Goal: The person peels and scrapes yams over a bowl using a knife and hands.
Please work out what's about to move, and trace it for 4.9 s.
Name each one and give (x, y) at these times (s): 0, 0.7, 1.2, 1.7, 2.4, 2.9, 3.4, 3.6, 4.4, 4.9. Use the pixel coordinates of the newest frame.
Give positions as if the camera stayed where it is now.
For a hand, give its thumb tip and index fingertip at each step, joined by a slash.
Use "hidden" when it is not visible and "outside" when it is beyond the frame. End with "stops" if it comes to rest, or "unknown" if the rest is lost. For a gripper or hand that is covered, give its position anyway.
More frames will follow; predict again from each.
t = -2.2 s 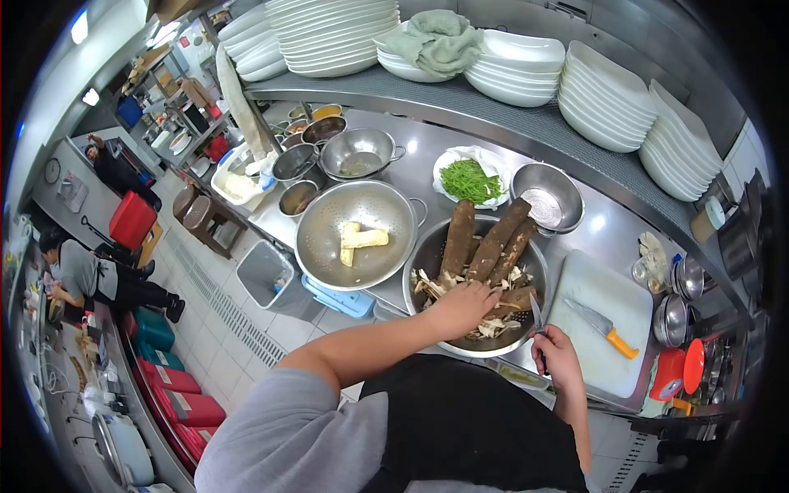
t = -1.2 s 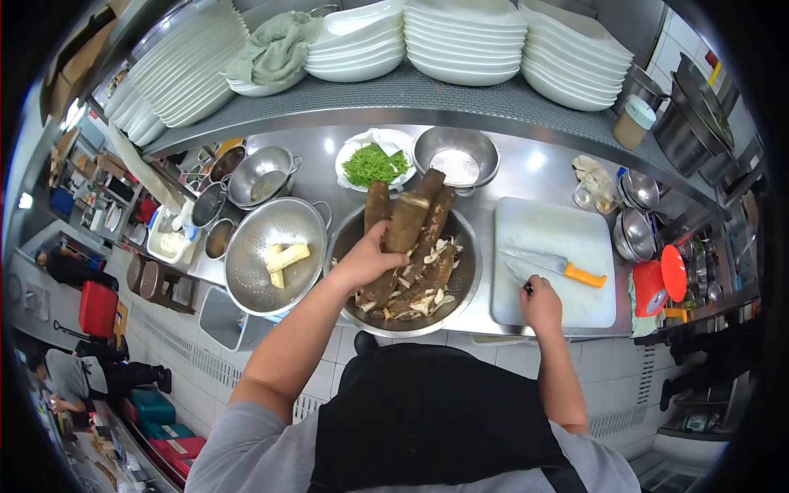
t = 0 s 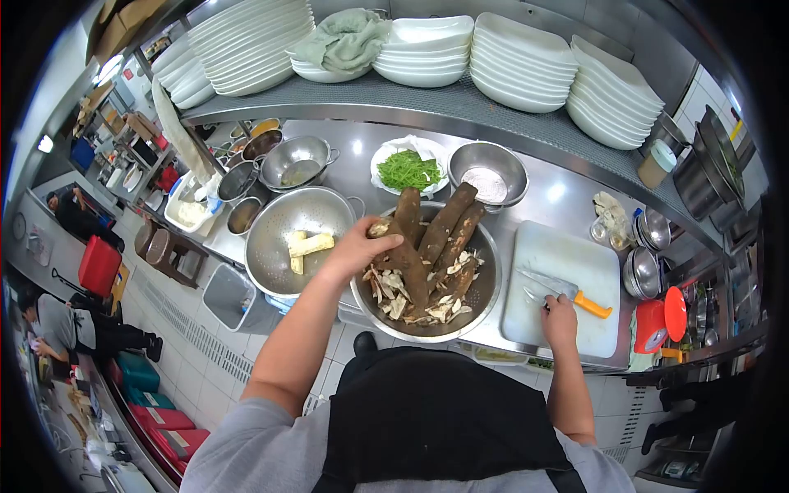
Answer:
large orange-handled knife: (568, 292) (575, 286) (454, 273) (429, 270) (427, 266) (430, 265) (444, 258) (515, 271) (570, 290) (570, 290)
brown unpeeled yam: (402, 259) (410, 260) (414, 268) (381, 276) (392, 279) (390, 281) (385, 275) (379, 270) (400, 259) (397, 257)
left hand: (399, 237)/(387, 221) (375, 256)/(371, 265) (398, 270)/(402, 276) (386, 269)/(391, 274) (406, 300)/(404, 286) (405, 292)/(407, 293) (404, 283)/(403, 278) (394, 282)/(397, 268) (386, 233)/(411, 247) (388, 233)/(412, 246)
right hand: (544, 310)/(549, 299) (581, 317)/(590, 304) (467, 322)/(481, 309) (438, 323)/(452, 318) (435, 318)/(448, 315) (439, 316)/(454, 308) (450, 311)/(466, 306) (516, 318)/(530, 314) (550, 314)/(552, 298) (551, 315)/(551, 297)

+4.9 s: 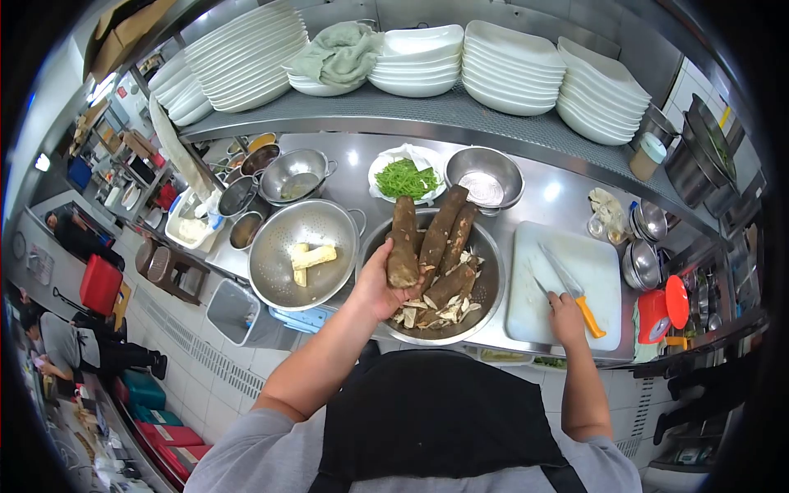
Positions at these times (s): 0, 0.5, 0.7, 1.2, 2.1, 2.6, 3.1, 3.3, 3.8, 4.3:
large orange-handled knife: (571, 286) (568, 280) (569, 280) (569, 281) (433, 259) (426, 253) (418, 258) (414, 258) (420, 262) (449, 240)
brown unpeeled yam: (402, 263) (401, 261) (402, 261) (406, 264) (419, 286) (420, 283) (422, 285) (420, 286) (421, 283) (414, 283)
left hand: (390, 241)/(415, 252) (393, 240)/(407, 247) (390, 239)/(406, 248) (393, 248)/(404, 251) (413, 286)/(409, 282) (417, 289)/(409, 279) (421, 302)/(408, 278) (422, 304)/(412, 282) (423, 303)/(415, 281) (422, 308)/(420, 280)
right hand: (554, 312)/(553, 294) (582, 299)/(590, 283) (581, 304)/(590, 290) (583, 313)/(591, 293) (457, 303)/(468, 296) (455, 303)/(464, 298) (452, 307)/(454, 299) (456, 306)/(457, 298) (462, 308)/(463, 300) (474, 290)/(480, 283)

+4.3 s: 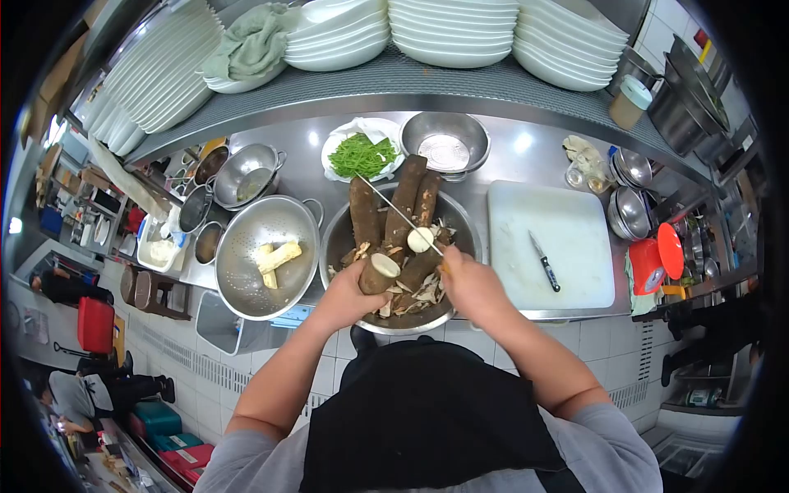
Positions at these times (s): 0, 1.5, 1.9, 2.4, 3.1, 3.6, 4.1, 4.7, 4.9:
small black-handled paring knife: (545, 261) (423, 260) (388, 252) (404, 292) (386, 256) (388, 258) (391, 256) (385, 249) (422, 261)
large orange-handled knife: (408, 222) (523, 261) stops
brown unpeeled yam: (378, 274) (380, 265) (371, 256) (352, 235) (364, 245) (365, 250) (368, 254) stops
left hand: (391, 300)/(385, 268) (369, 259)/(383, 238) (357, 245)/(369, 225) (319, 218)/(350, 208) (353, 246)/(358, 207) (358, 249)/(356, 213) (366, 248)/(358, 221) (370, 247)/(357, 230) (354, 251)/(354, 226)
right hand: (446, 271)/(452, 262) (436, 276)/(444, 277) (398, 271)/(409, 269) (419, 301)/(427, 297) (396, 276)/(385, 227) (397, 277)/(382, 234) (398, 271)/(382, 239) (394, 257)/(384, 227) (408, 252)/(396, 229)

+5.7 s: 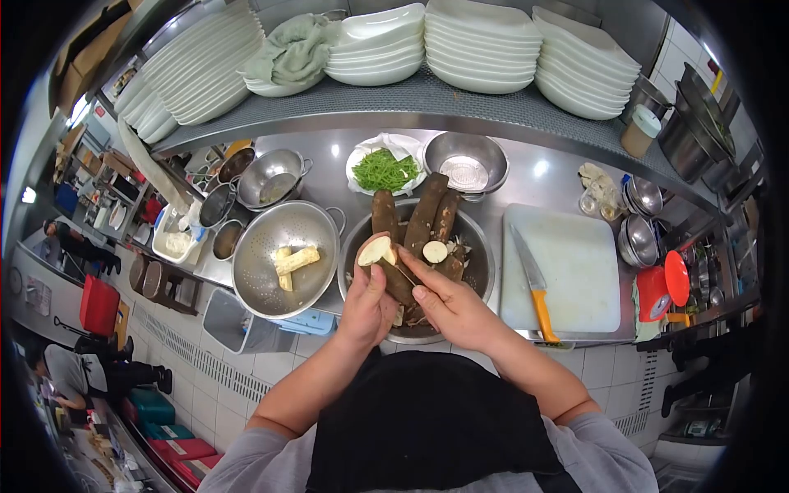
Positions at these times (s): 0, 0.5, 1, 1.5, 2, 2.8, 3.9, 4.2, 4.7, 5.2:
small black-handled paring knife: (408, 275) (407, 271) (408, 273) (431, 281) (418, 276) (420, 287) (422, 279) stops
left hand: (374, 264)/(384, 234) (387, 264)/(379, 238) (393, 268)/(379, 244) (386, 266)/(390, 242) (366, 256)/(390, 241) (363, 248)/(387, 238) (376, 245)/(395, 231) (387, 250)/(394, 232) (354, 239)/(388, 223) (359, 241)/(394, 226)
right hand: (415, 291)/(403, 254) (410, 288)/(405, 247) (410, 285)/(404, 252) (424, 277)/(408, 261) (428, 283)/(422, 264) (428, 301)/(435, 298) (427, 287)/(433, 291) (423, 285)/(428, 288) (436, 288)/(435, 281) (439, 304)/(421, 259)

